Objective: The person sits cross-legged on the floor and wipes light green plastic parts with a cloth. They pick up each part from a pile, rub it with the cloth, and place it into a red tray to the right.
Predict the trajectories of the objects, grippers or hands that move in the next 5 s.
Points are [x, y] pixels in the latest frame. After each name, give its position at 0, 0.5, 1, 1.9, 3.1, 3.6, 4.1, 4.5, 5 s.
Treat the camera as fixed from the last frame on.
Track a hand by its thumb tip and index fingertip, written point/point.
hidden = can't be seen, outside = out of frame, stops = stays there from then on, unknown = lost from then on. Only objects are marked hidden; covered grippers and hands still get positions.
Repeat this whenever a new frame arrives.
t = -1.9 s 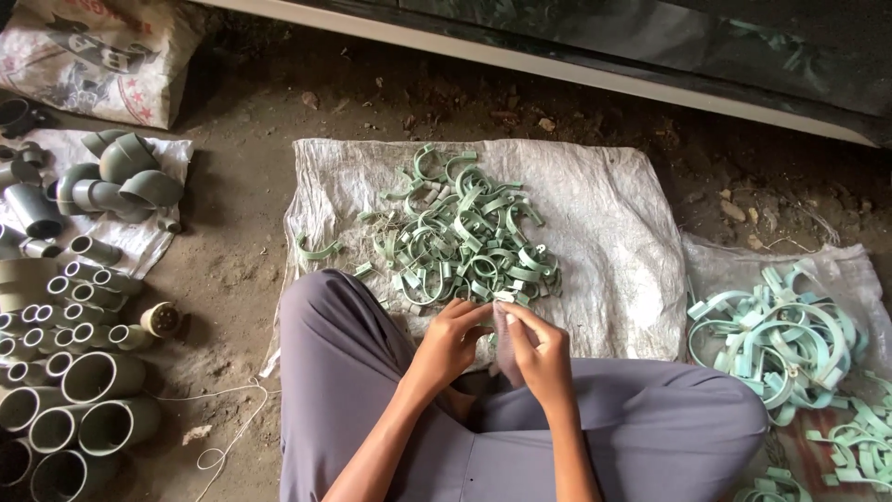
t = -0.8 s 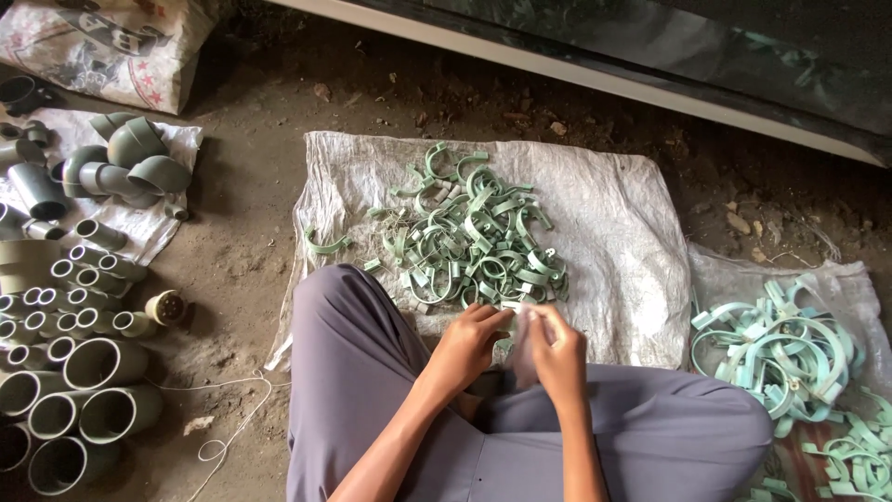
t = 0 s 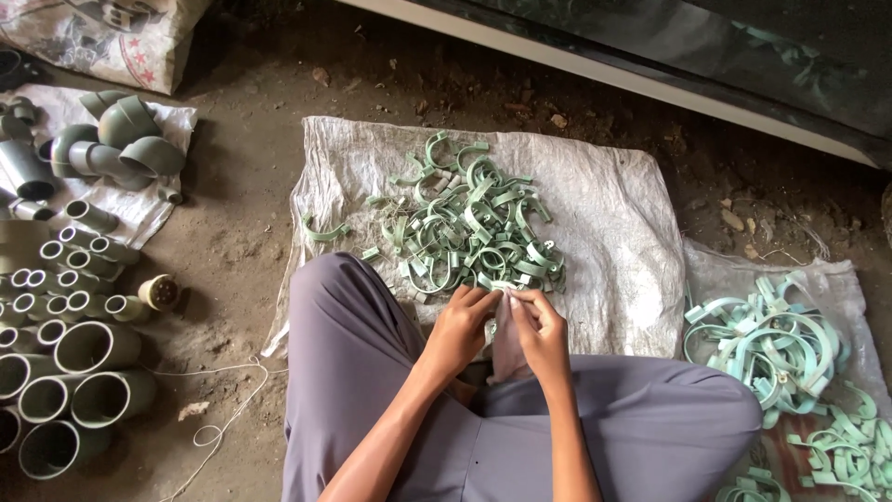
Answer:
light green plastic pipe clamp: [496, 297] [501, 303] [469, 289] [498, 279] [492, 291] [501, 294] [495, 285] [492, 290] [489, 308]
small pinkish-brown cloth: [507, 343] [511, 340] [478, 316] [521, 291] [512, 302] [515, 309] [518, 292] [512, 292] [512, 295]
left hand: [492, 310]/[502, 296] [494, 317]/[500, 300] [460, 308]/[468, 285] [492, 298]/[490, 274] [495, 304]/[496, 278] [500, 310]/[504, 284] [484, 299]/[485, 278] [486, 305]/[484, 290] [497, 318]/[492, 305]
right hand: [516, 299]/[507, 292] [526, 305]/[520, 288] [486, 299]/[483, 270] [519, 284]/[513, 266] [515, 287]/[507, 273] [524, 300]/[512, 278] [527, 289]/[523, 277] [525, 298]/[507, 286] [520, 298]/[507, 277]

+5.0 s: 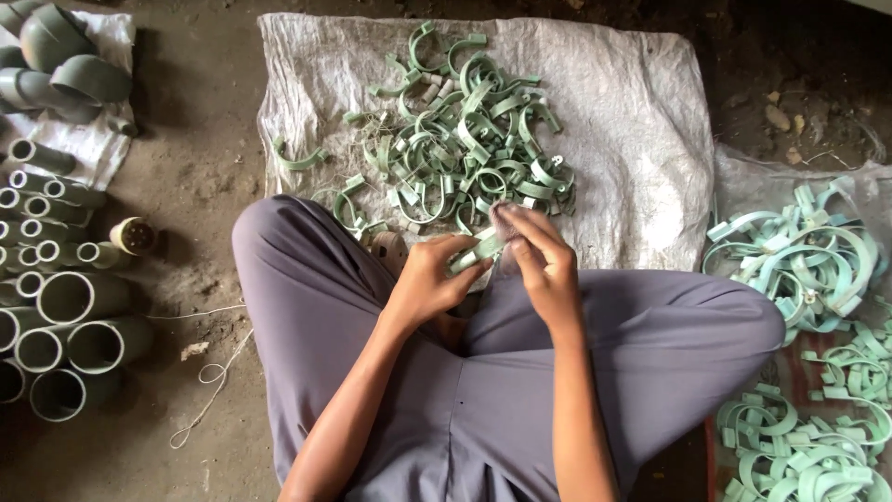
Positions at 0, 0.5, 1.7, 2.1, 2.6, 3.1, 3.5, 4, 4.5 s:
light green plastic pipe clamp: [478, 251] [475, 250] [458, 224] [475, 252] [478, 246] [501, 229] [492, 193] [490, 198] [497, 207]
small pinkish-brown cloth: [505, 237] [514, 271] [552, 271] [496, 254] [495, 250] [513, 235] [522, 241] [477, 250] [485, 266]
left hand: [487, 263]/[482, 248] [487, 252]/[482, 238] [438, 220]/[466, 208] [456, 236]/[483, 220] [455, 224]/[485, 213] [479, 236]/[487, 256] [471, 239]/[477, 222] [464, 239]/[469, 213] [471, 242]/[477, 225]
right hand: [514, 239]/[497, 215] [502, 242]/[511, 214] [563, 234]/[567, 210] [475, 256]/[490, 222] [497, 236]/[489, 217] [527, 226]/[514, 206] [529, 217]/[527, 205] [468, 248]/[461, 230] [482, 227]/[483, 225]

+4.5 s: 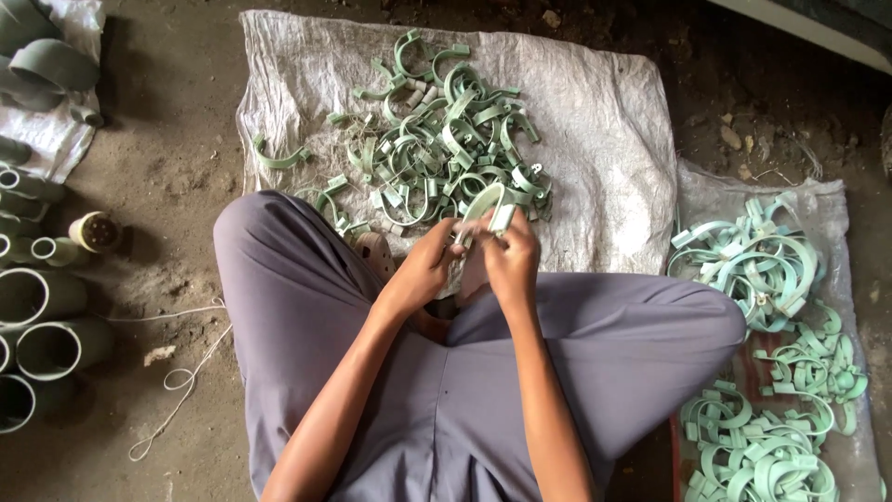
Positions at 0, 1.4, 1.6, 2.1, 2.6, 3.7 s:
small pinkish-brown cloth: [474, 265] [483, 246] [479, 253] [483, 253] [473, 266] [463, 253]
right hand: [471, 227]/[472, 225] [493, 238]/[472, 232] [474, 241]/[459, 233] [464, 242]/[462, 231] [466, 239]/[473, 244] [461, 241]/[457, 232]

